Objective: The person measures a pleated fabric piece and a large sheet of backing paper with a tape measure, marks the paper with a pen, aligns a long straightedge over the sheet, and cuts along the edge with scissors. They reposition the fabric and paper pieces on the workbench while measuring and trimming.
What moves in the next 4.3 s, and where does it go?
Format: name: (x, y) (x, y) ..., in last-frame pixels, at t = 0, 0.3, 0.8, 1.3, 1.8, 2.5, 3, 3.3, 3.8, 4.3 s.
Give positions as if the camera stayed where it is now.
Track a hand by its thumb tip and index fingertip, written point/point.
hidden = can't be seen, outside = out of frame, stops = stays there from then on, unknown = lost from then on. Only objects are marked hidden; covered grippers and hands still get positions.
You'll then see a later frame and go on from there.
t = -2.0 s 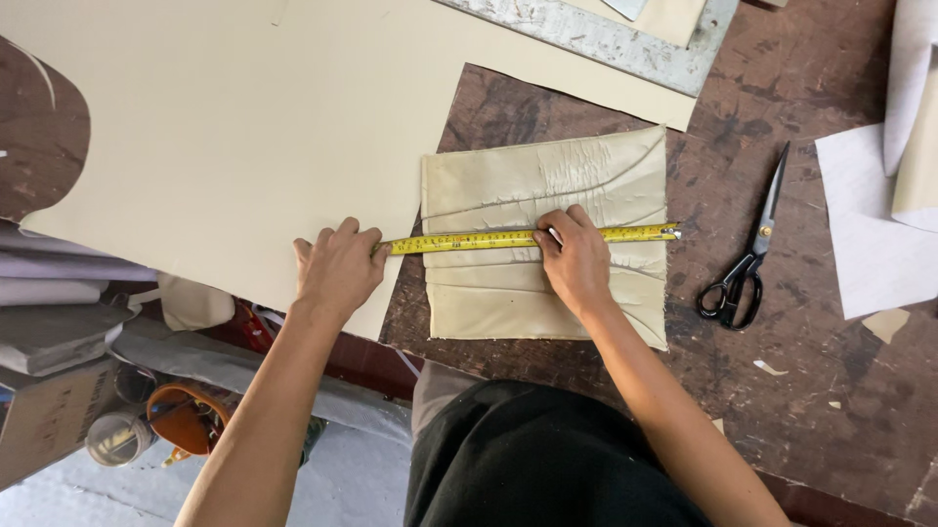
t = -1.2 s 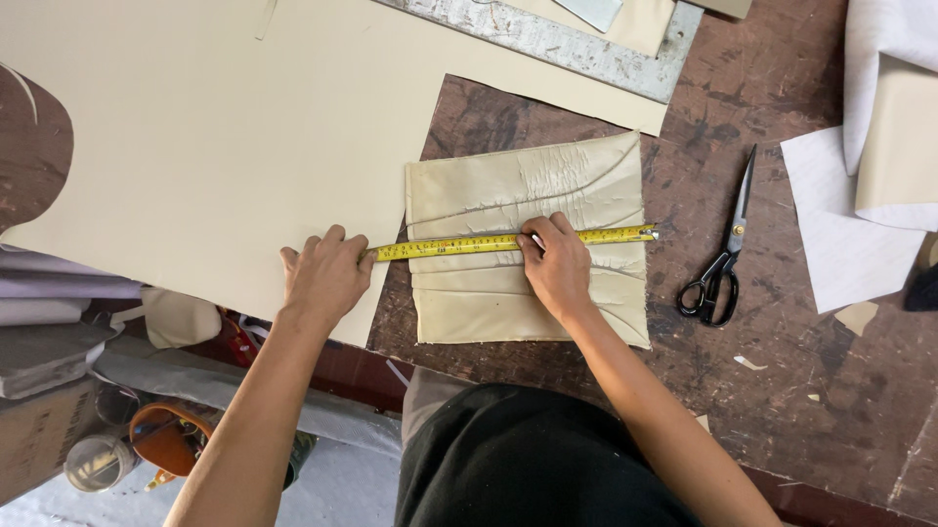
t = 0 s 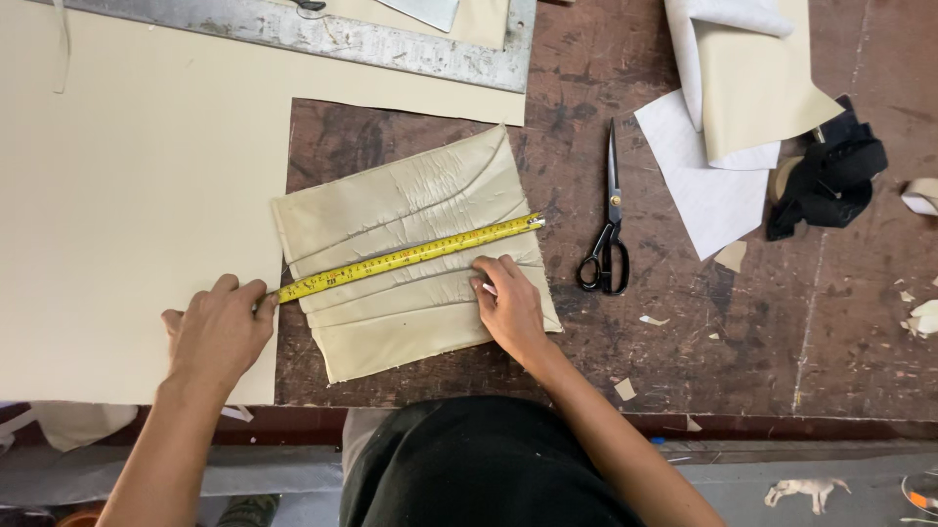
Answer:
yellow tape measure: (396, 261) (405, 256) (396, 255) (395, 255) (391, 258) (396, 254) (219, 253) (23, 269) outside outside
white marking pen: (488, 288) (488, 284) (489, 268) (292, 289) (285, 284) (288, 276) (479, 197) (263, 229) (21, 246) (39, 187)
left hand: (270, 301)/(263, 303) (273, 297)/(267, 296) (266, 295)/(268, 296) (260, 298)/(271, 295) (259, 304)/(270, 299) (267, 305)/(273, 295) (142, 412)/(150, 404) outside/(0, 423) outside outside
right hand: (473, 280)/(477, 263) (471, 277)/(474, 261) (474, 281)/(472, 273) (304, 295)/(293, 285) (297, 293)/(285, 288) (313, 280)/(299, 272) (474, 225)/(473, 191) (274, 251)/(257, 221) (38, 255)/(5, 240) (41, 195)/(16, 178)

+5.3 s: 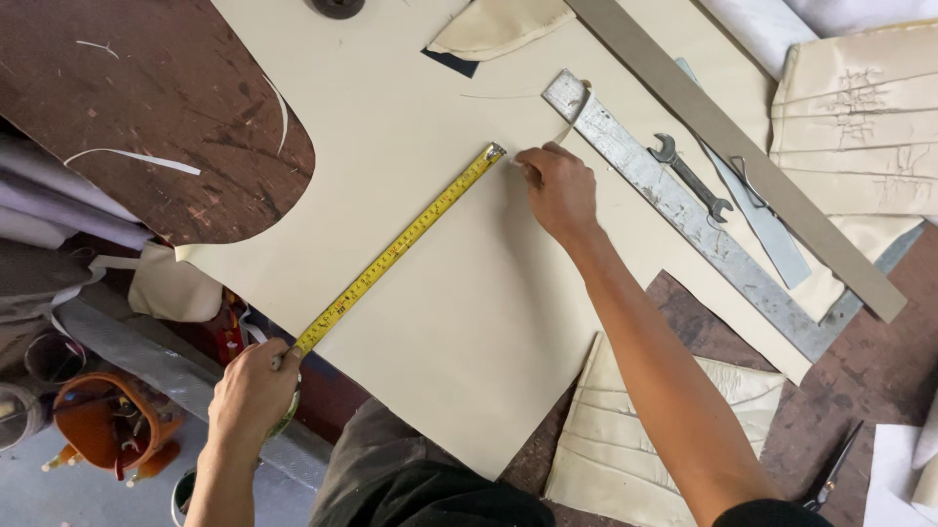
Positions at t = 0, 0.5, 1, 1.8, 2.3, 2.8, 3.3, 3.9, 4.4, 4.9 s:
yellow tape measure: (384, 263) (394, 268) (528, 355) (540, 367) (526, 374) (522, 369) (525, 368) (533, 394) (510, 195) (536, 198)
white marking pen: (516, 164) (597, 204) (732, 382) (636, 332) (667, 299) (654, 287) (653, 283) (705, 379) (645, 332) (671, 301)
square pleated cream fabric piece: (660, 439) (660, 439) (709, 474) (721, 493) stops
left hand: (295, 350)/(289, 355) (309, 363)/(303, 370) (451, 468)/(440, 473) (466, 470)/(459, 462) (458, 471)/(447, 474) (458, 473)/(447, 482) (460, 471)/(447, 476) (435, 468)/(425, 469) (411, 141)/(400, 133) (440, 116)/(437, 112)
right hand: (528, 171)/(515, 166) (605, 222)/(594, 197) (715, 401)/(712, 385) (625, 352)/(616, 335) (667, 300)/(666, 285) (659, 295)/(653, 285) (665, 289)/(653, 280) (703, 379)/(694, 350) (635, 327)/(631, 321) (653, 287)/(654, 289)

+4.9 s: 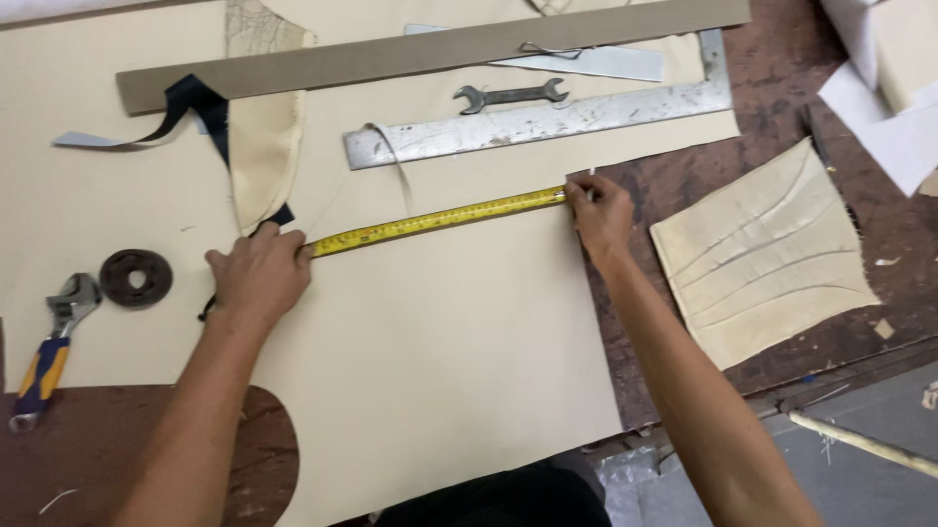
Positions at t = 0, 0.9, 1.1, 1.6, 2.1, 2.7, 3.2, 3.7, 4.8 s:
yellow tape measure: (428, 222) (430, 219) (427, 221) (436, 219) (434, 217) (434, 215) (468, 287) (359, 362) hidden
white marking pen: (591, 179) (590, 182) (609, 180) (420, 273) (374, 250) (507, 311) (608, 358) (660, 359) hidden
left hand: (303, 252)/(298, 248) (305, 250)/(300, 252) (303, 250)/(297, 253) (307, 250)/(306, 253) (306, 249)/(308, 253) (307, 249)/(306, 251) (333, 334)/(329, 337) (309, 460)/(299, 444) (341, 319)/(304, 299)
right hand: (569, 185)/(571, 182) (570, 182)/(568, 180) (590, 181)/(582, 180) (424, 282)/(420, 265) (383, 256)/(375, 245) (393, 272)/(380, 263) (606, 369)/(609, 345) (648, 377)/(645, 350) (600, 60)/(581, 51)

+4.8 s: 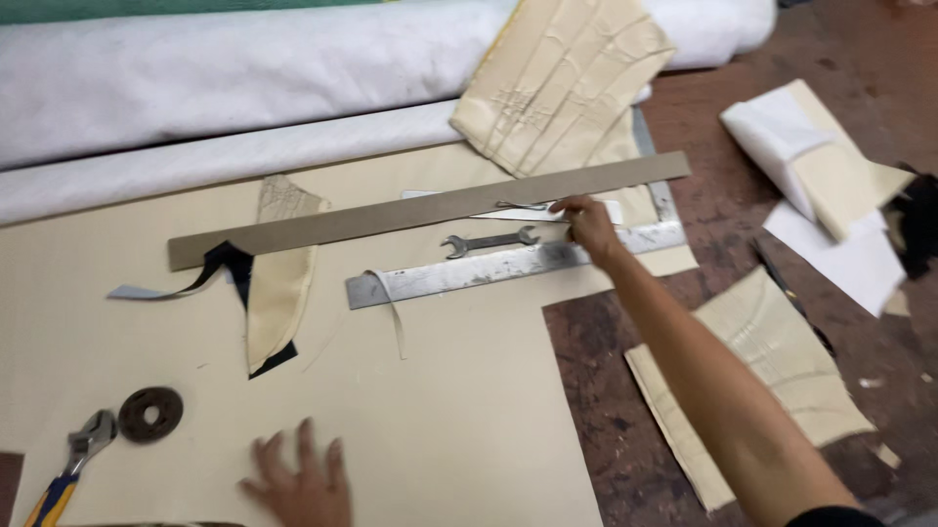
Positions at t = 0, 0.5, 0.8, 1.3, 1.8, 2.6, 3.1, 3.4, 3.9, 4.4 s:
long grey-brown straightedge: (437, 208) (467, 198) (498, 173) (476, 286) (517, 354) (508, 363) (490, 367) (489, 365) (507, 358) (525, 349)
white marking pen: hidden hidden hidden (639, 252) hidden hidden hidden hidden (650, 322) (386, 361)
left hand: (333, 448)/(300, 429) (331, 401)/(302, 377) (288, 370)/(268, 346) (227, 396)/(179, 386) (343, 417)/(310, 390) (345, 418)/(308, 395) (344, 422)/(305, 399) (345, 420)/(305, 400) (376, 407)/(297, 404) (386, 402)/(298, 402)
right hand: (565, 213)/(548, 206) (546, 177)/(556, 167) (574, 144)/(586, 141) (620, 260)/(619, 263) (621, 315)/(621, 303) (620, 355)/(626, 315) (620, 351)/(626, 310) (618, 349)/(624, 309) (620, 331)/(622, 294) (404, 366)/(390, 359)

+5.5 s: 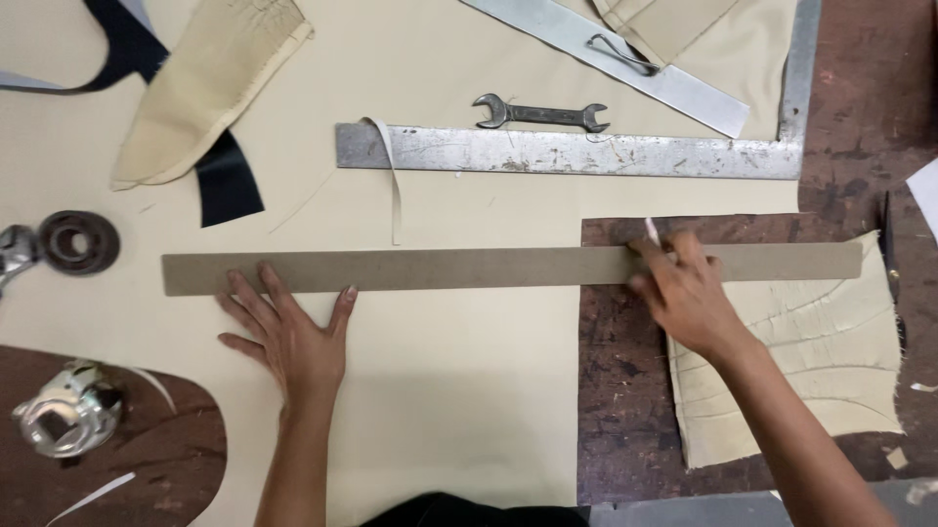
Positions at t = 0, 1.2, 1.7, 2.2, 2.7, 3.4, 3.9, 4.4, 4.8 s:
long grey-brown straightedge: (516, 266) (313, 423) (306, 428) (308, 438) (313, 428) (313, 426) (320, 433) stops
white marking pen: (652, 233) outside outside outside outside outside outside (364, 425) (331, 272)
left hand: (353, 296)/(258, 274) (291, 298)/(282, 250) (295, 304)/(297, 263) (299, 306)/(310, 273) (305, 314)/(305, 272) (306, 312)/(307, 271) (309, 311)/(308, 268) (320, 365)/(307, 269) (310, 380)/(308, 271)
right hand: (642, 279)/(643, 239) outside outside outside outside outside outside (342, 374)/(346, 351) (339, 281)/(335, 265)

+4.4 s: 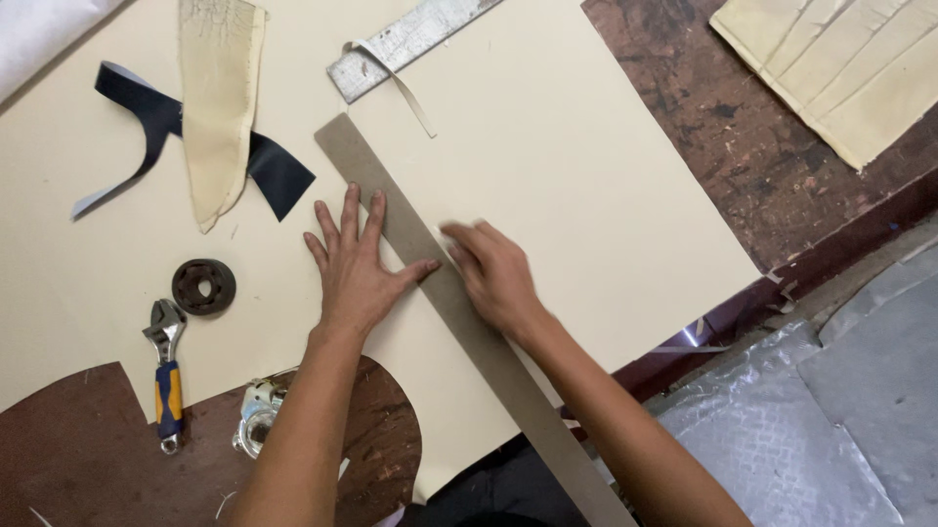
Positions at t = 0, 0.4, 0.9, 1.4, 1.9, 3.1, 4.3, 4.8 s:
long grey-brown straightedge: (481, 334) (480, 335) (492, 345) (479, 355) (667, 139) (740, 44) (740, 44) (711, 35)
white marking pen: (508, 296) (397, 174) (509, 332) (607, 469) (785, 298) (658, 318) (786, 225) (892, 157)
left hand: (438, 269)/(378, 194) (438, 288)/(380, 195) (444, 283)/(383, 191) (432, 281)/(365, 209) (460, 291)/(431, 257) (651, 344)/(612, 270) (555, 349)/(516, 314) (506, 366)/(495, 337)
right hand: (459, 251)/(450, 230) (407, 176)/(397, 168) (592, 438)/(573, 415) (600, 477)/(599, 464) (768, 317)/(769, 304) (677, 319)/(649, 312) (814, 243)/(799, 229) (835, 238)/(866, 158)

